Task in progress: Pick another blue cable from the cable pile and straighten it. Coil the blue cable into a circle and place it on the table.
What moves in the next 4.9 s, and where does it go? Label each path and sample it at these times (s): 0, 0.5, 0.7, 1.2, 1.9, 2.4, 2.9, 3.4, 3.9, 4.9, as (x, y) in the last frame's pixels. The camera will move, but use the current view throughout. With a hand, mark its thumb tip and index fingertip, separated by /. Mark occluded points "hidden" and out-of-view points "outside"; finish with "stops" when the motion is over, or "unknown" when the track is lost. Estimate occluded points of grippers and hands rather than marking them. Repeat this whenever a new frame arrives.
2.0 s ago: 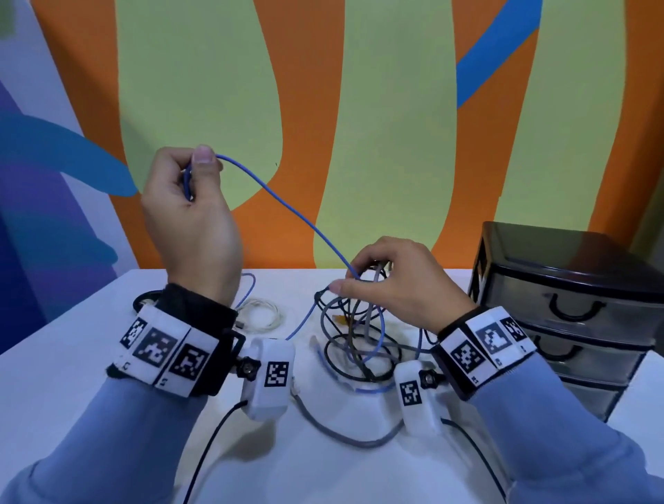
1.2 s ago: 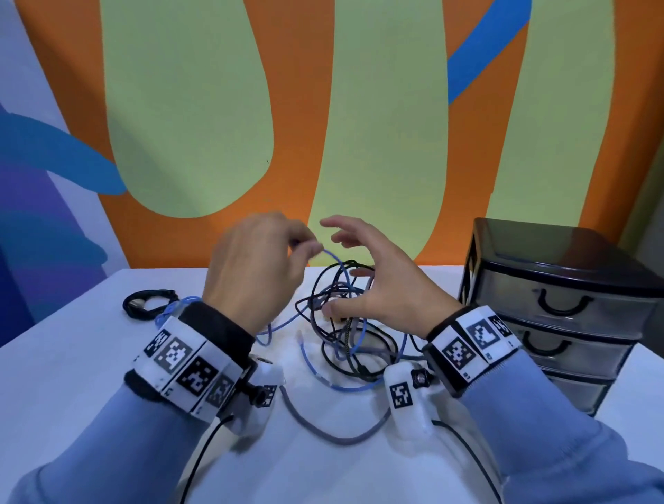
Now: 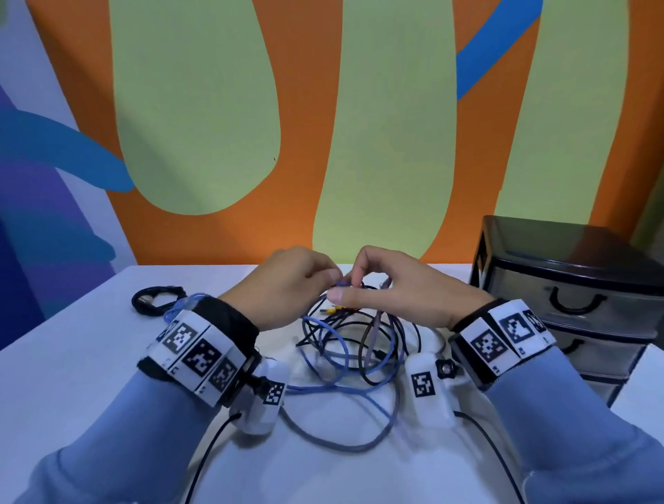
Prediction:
blue ethernet cable: (332, 338) (350, 280) (314, 223) (304, 265) (327, 333) (319, 294) (300, 326) (280, 344) (295, 355) (336, 266)
tangle of black and grey cables: (356, 333) (350, 314) (364, 302) (371, 291) (362, 324) (368, 291) (363, 309) (361, 307) (350, 309) (350, 309)
left hand: (336, 271)/(346, 285) (295, 182)/(304, 203) (168, 138)/(195, 157) (266, 217)/(282, 188) (299, 164)/(295, 170) (253, 211)/(252, 219) (344, 218)/(345, 173) (189, 123)/(211, 149) (310, 183)/(319, 176) (328, 173)/(332, 187)
right hand: (331, 294)/(354, 288) (361, 263)/(347, 260) (354, 267)/(351, 270) (400, 198)/(375, 220) (333, 270)/(337, 277) (380, 220)/(374, 226) (381, 200)/(366, 195) (374, 232)/(367, 248) (380, 183)/(379, 157) (399, 158)/(361, 158)

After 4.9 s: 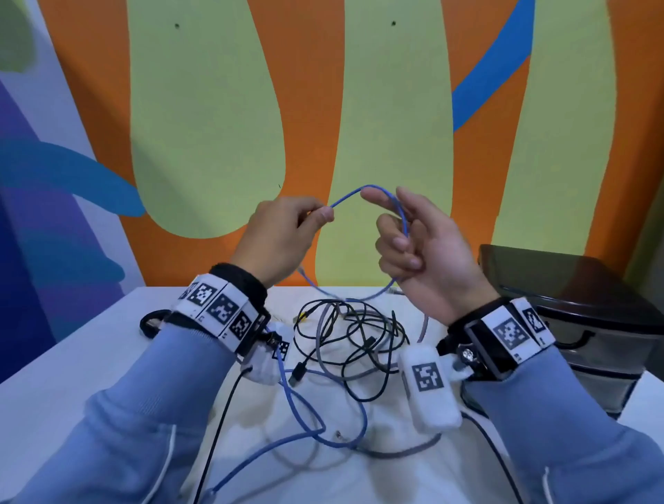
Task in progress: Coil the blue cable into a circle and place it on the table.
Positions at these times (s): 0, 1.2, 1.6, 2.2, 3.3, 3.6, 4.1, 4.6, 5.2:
blue ethernet cable: (337, 296) (347, 197) (369, 215) (320, 246) (380, 227) (366, 207) (346, 201) (386, 197) (371, 201)
left hand: (330, 207)/(333, 220) (324, 134)/(298, 153) (363, 222)/(367, 215) (281, 136)/(265, 109) (372, 250)/(368, 264) (366, 215)/(371, 216) (333, 176)/(312, 184) (374, 252)/(365, 251) (321, 212)/(321, 203)
right hand: (395, 198)/(360, 196) (358, 168)/(336, 190) (393, 142)/(362, 139) (374, 181)/(383, 206) (392, 134)/(361, 137) (382, 156)/(373, 173) (361, 171)/(360, 192) (399, 142)/(385, 135) (379, 160)/(389, 167)

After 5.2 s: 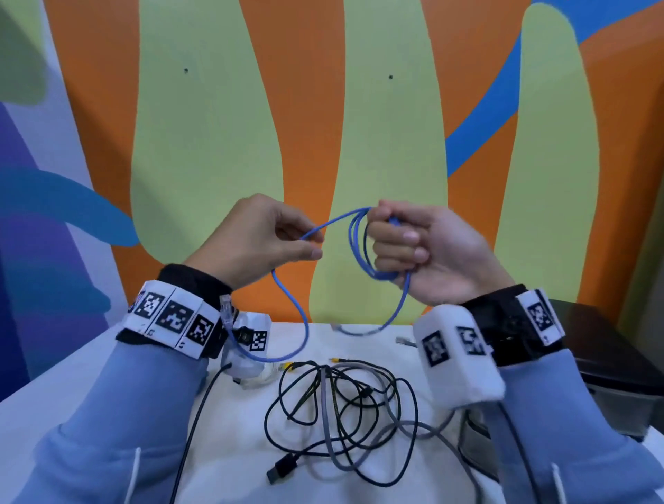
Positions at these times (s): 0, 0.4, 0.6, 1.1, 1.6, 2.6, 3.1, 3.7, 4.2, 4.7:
blue ethernet cable: (368, 246) (416, 221) (407, 224) (396, 224) (382, 209) (379, 278) (359, 281) (346, 255) (341, 300) (376, 304)
left hand: (318, 254)/(319, 245) (339, 278)/(346, 269) (346, 290)/(363, 268) (313, 224)/(310, 238) (357, 281)/(358, 277) (305, 213)/(305, 211) (382, 235)/(370, 256) (347, 185)/(319, 231) (345, 238)/(310, 245) (359, 274)/(363, 280)
right hand: (377, 207)/(388, 216) (444, 189)/(440, 175) (434, 186)/(413, 177) (398, 197)/(385, 200) (361, 205)/(361, 232) (371, 231)/(391, 260) (359, 217)/(386, 249) (356, 205)/(352, 234) (348, 247)/(330, 273) (393, 256)/(404, 294)

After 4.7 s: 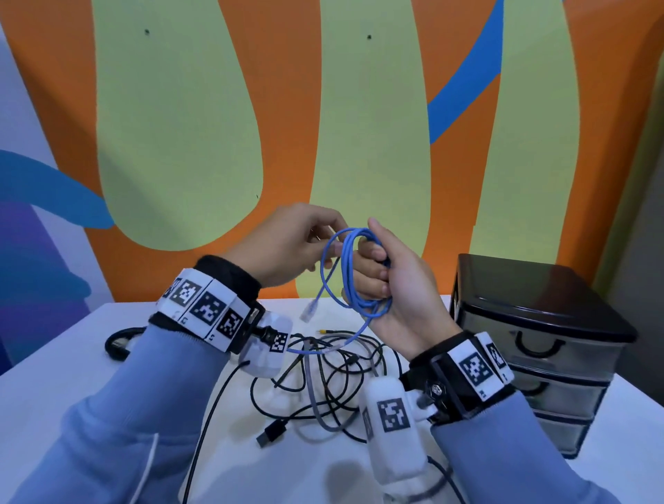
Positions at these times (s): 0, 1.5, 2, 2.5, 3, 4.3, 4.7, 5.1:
blue ethernet cable: (358, 272) (350, 273) (360, 268) (351, 270) (336, 270) (348, 265) (341, 268) (368, 262)
left hand: (341, 244)/(345, 250) (316, 238)/(317, 235) (302, 248)/(306, 236) (325, 267)/(342, 256) (335, 242)/(315, 268) (337, 259)/(330, 237) (328, 267)/(333, 237) (354, 266)/(348, 247)
right hand: (374, 223)/(385, 260) (375, 228)/(353, 263) (382, 224)/(366, 245) (367, 227)/(348, 251) (351, 231)/(333, 256) (371, 232)/(351, 259) (366, 228)/(357, 273) (395, 228)/(377, 269)

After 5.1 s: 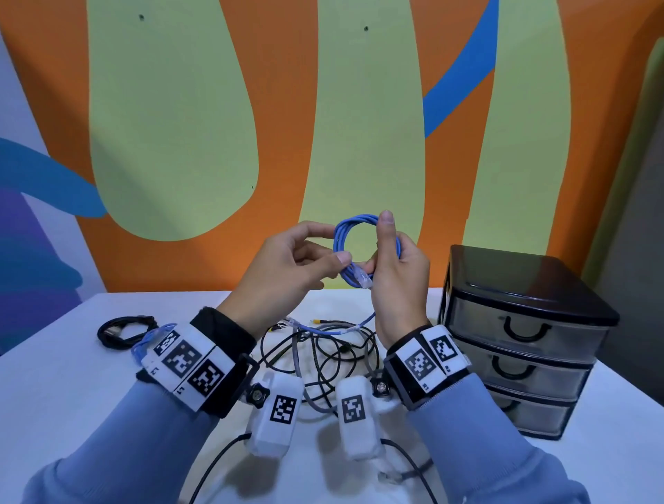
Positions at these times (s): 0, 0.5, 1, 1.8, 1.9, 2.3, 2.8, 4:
blue ethernet cable: (362, 249) (384, 245) (353, 255) (327, 275) (323, 275) (328, 271) (325, 262) (345, 263)
left hand: (349, 253)/(343, 235) (328, 312)/(324, 303) (284, 227)/(280, 225) (321, 269)/(315, 245) (316, 266)/(314, 248) (316, 239)/(327, 231) (281, 231)/(268, 208) (335, 257)/(333, 244)
right hand: (389, 217)/(371, 258) (413, 216)/(390, 253) (379, 219)/(368, 253) (369, 222)/(335, 275) (360, 224)/(340, 277) (365, 225)/(353, 276) (358, 228)/(353, 262) (367, 215)/(352, 253)

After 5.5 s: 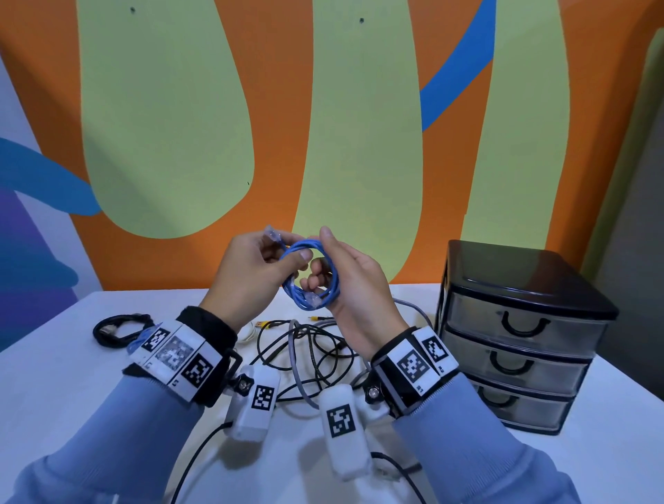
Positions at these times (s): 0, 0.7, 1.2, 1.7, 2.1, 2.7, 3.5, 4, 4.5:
blue ethernet cable: (309, 274) (322, 275) (293, 288) (295, 283) (327, 252) (351, 245) (344, 253) (326, 260) (327, 273)
left hand: (305, 254)/(307, 248) (312, 267)/(327, 264) (283, 239)/(293, 246) (257, 237)/(266, 235) (266, 229)/(271, 238) (296, 246)/(305, 232) (341, 284)/(329, 265) (316, 255)/(309, 235) (316, 246)/(324, 253)
right hand: (324, 235)/(304, 251) (334, 234)/(319, 240) (302, 247)/(291, 277) (305, 248)/(289, 273) (342, 225)/(340, 247) (371, 229)/(357, 229) (364, 222)/(348, 226) (346, 229)/(330, 231) (332, 236)/(328, 243)

